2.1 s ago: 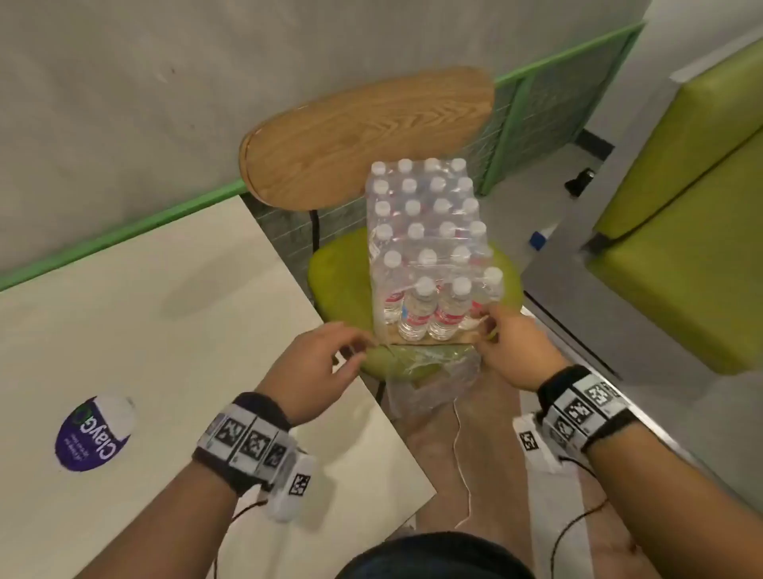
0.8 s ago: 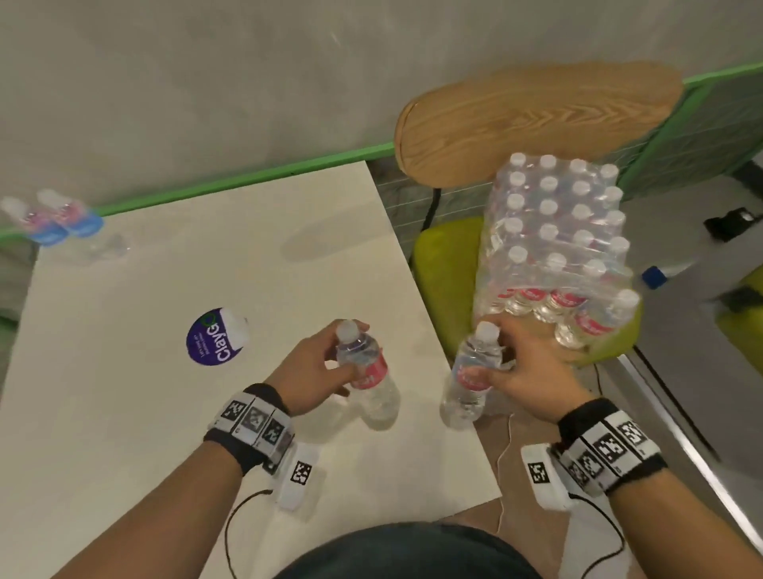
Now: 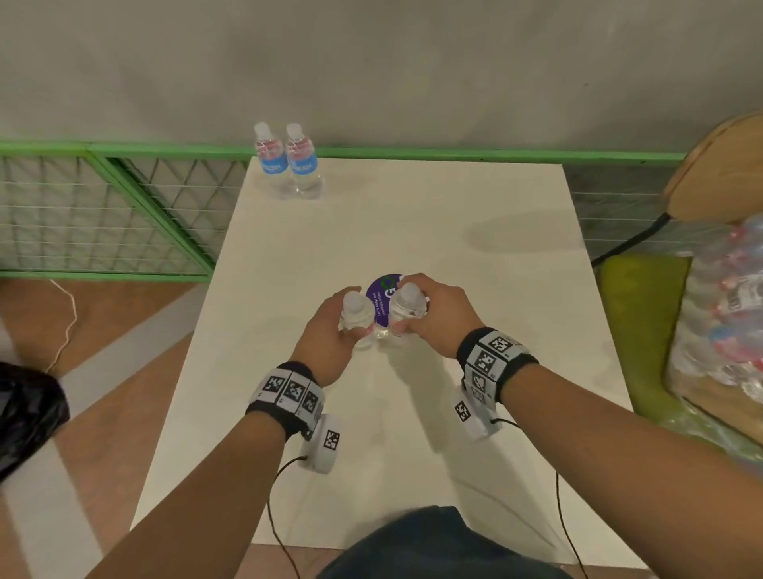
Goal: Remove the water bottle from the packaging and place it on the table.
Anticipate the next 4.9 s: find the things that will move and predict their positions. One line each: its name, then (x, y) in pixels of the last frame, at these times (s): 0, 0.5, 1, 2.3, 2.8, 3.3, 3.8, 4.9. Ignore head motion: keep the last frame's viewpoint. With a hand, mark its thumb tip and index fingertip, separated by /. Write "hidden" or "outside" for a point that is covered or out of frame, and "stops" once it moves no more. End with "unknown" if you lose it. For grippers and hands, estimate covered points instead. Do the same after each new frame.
small clear water bottle: (356, 316) (353, 295) stops
small clear water bottle: (405, 309) (397, 297) stops
small clear water bottle: hidden hidden hidden outside outside outside (558, 383) (353, 324)
small clear water bottle: hidden hidden hidden outside outside outside (630, 413) (393, 326)
left hand: (362, 326)/(357, 290) (359, 305)/(352, 269) (337, 293)/(343, 242) outside outside outside (578, 366)/(587, 350) (363, 330)/(353, 298)
right hand: (399, 328)/(401, 293) (388, 310)/(389, 274) (449, 317)/(446, 276) outside outside outside (662, 403)/(657, 379) (380, 331)/(395, 304)

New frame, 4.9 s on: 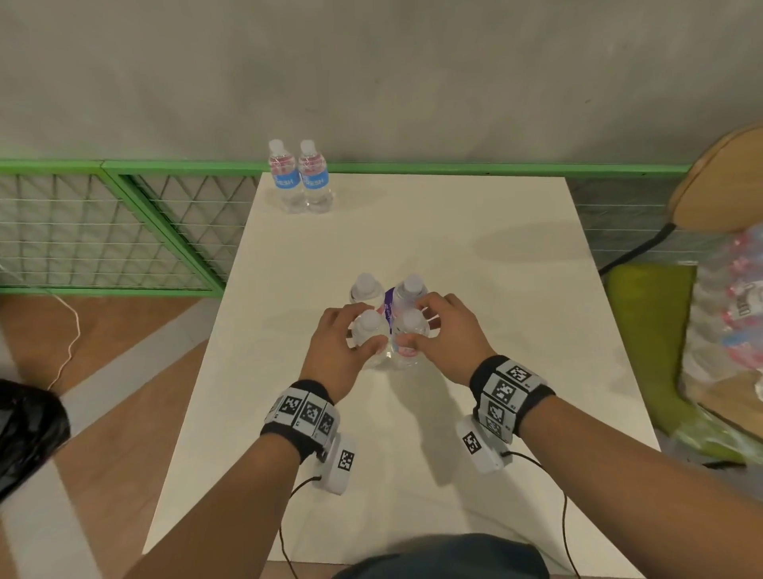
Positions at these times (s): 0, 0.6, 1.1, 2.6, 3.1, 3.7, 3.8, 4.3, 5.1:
small clear water bottle: (756, 342) (756, 342) (756, 342) outside (644, 371) (471, 280) (468, 270) (469, 241) (466, 241)
small clear water bottle: outside outside outside outside (712, 424) (524, 293) (515, 278) (502, 245) (503, 243)
left hand: (381, 340)/(371, 308) (349, 353)/(355, 302) (663, 446)/(692, 457) outside (690, 385)/(671, 346) (487, 282)/(473, 260) (483, 271)/(470, 248) (476, 240)/(473, 216) (554, 294)/(566, 281)
right hand: (399, 340)/(412, 313) (432, 341)/(439, 321) (713, 496)/(712, 488) outside outside/(759, 387) (544, 285)/(543, 268) (531, 268)/(532, 251) (516, 232)/(518, 212) (618, 343)/(615, 340)

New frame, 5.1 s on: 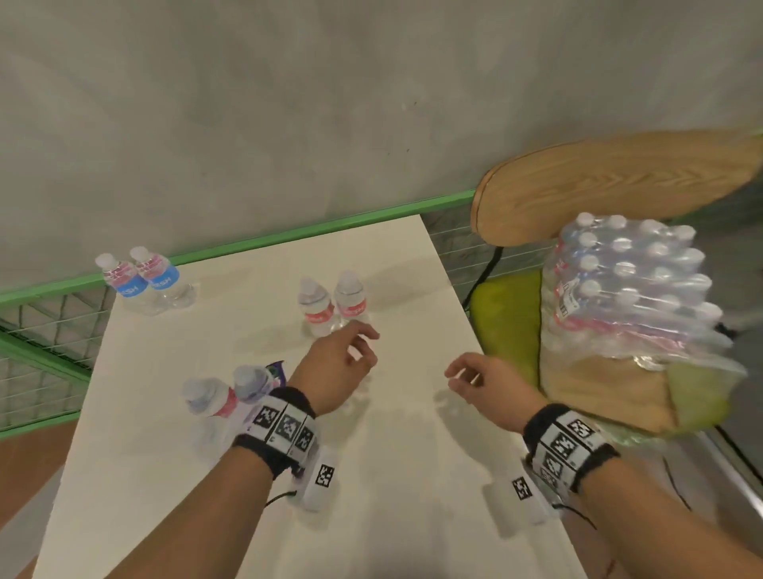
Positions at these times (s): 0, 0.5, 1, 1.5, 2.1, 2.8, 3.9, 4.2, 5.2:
small clear water bottle: (628, 311) (628, 311) (626, 313) (622, 338) (625, 378) (371, 389) (305, 339) stops
small clear water bottle: (665, 319) (665, 319) (664, 322) (661, 353) (679, 396) (457, 406) (335, 330) stops
left hand: (373, 355)/(379, 340) (602, 430)/(610, 399) (630, 353)/(616, 351) (641, 344)/(615, 348) (637, 396)/(643, 366) (378, 378)/(373, 364) (305, 333)/(291, 315) (305, 334)/(290, 316) (625, 445)/(615, 418)
right hand: (451, 382)/(448, 380) (661, 389)/(672, 377) (660, 341)/(645, 336) (658, 351)/(647, 365) (670, 410)/(685, 381) (452, 397)/(455, 374) (326, 328)/(330, 306) (327, 328)/(332, 308) (640, 419)/(635, 405)

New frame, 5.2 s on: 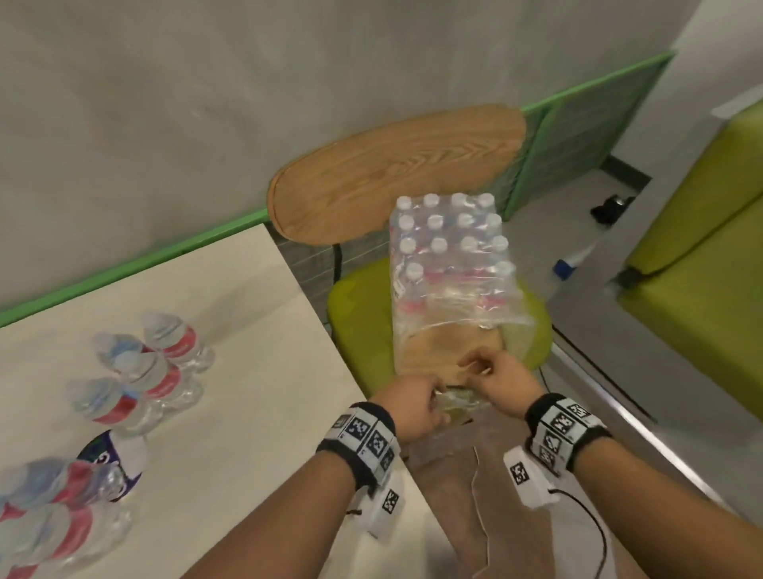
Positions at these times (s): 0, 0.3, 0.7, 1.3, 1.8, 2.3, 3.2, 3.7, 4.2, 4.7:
small clear water bottle: (412, 289) (412, 289) (417, 287) (428, 318) (371, 396) (131, 519) (117, 457) (121, 445) stops
small clear water bottle: (501, 285) (501, 285) (501, 288) (491, 320) (444, 394) (245, 469) (157, 423) (159, 412) stops
left hand: (449, 415)/(444, 389) (450, 336)/(440, 352) (429, 310)/(429, 320) (434, 328)/(430, 340) (394, 395)/(379, 384) (176, 525)/(148, 490) (149, 470)/(114, 450) (149, 458)/(117, 439) (147, 514)/(133, 478) (369, 454)/(380, 451)
right hand: (465, 383)/(461, 371) (474, 338)/(479, 349) (487, 324)/(489, 330) (490, 343)/(485, 334) (437, 381)/(432, 382) (232, 500)/(256, 453) (157, 449)/(168, 408) (156, 438)/(170, 398) (203, 457)/(208, 432) (428, 421)/(424, 397)

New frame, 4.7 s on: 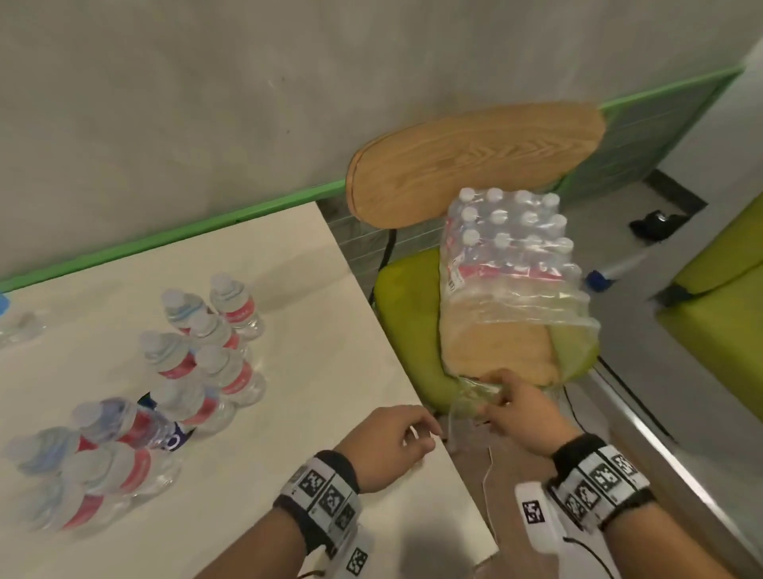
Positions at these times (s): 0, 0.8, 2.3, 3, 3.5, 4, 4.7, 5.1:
small clear water bottle: (501, 254) (497, 259) (222, 489) (88, 538) (106, 503) stops
small clear water bottle: (531, 257) (528, 263) (405, 431) (194, 450) (181, 439) (182, 439) (176, 433) (176, 433)
left hand: (432, 436)/(440, 435) (509, 291)/(507, 296) (216, 468)/(220, 450) (78, 554)/(60, 517) (85, 518)/(67, 483) (81, 524)/(62, 487) (374, 479)/(382, 468) (512, 348)/(503, 318)
right hand: (484, 413)/(480, 388) (530, 292)/(524, 286) (393, 407)/(390, 395) (161, 476)/(161, 441) (147, 458)/(146, 422) (145, 459)/(149, 417) (462, 432)/(456, 428) (527, 320)/(536, 332)

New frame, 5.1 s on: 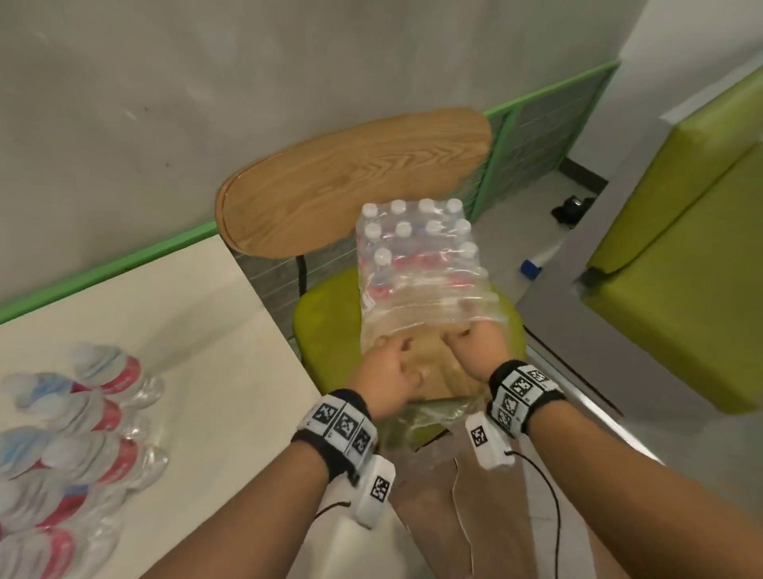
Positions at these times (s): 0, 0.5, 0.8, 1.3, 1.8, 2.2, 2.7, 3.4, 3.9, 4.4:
small clear water bottle: (380, 276) (382, 271) (398, 271) (400, 281) (414, 407) (216, 539) (103, 558) (117, 481) (111, 500) (111, 500)
small clear water bottle: (465, 269) (457, 269) (452, 270) (452, 297) (452, 381) (335, 486) (156, 506) (155, 427) stops
left hand: (425, 369)/(415, 337) (409, 290)/(408, 293) (403, 282)/(403, 294) (397, 301)/(406, 318) (430, 366)/(424, 373) (233, 515)/(222, 489) outside/(83, 525) (119, 502)/(75, 468) (127, 547)/(74, 494) (325, 473)/(330, 469)

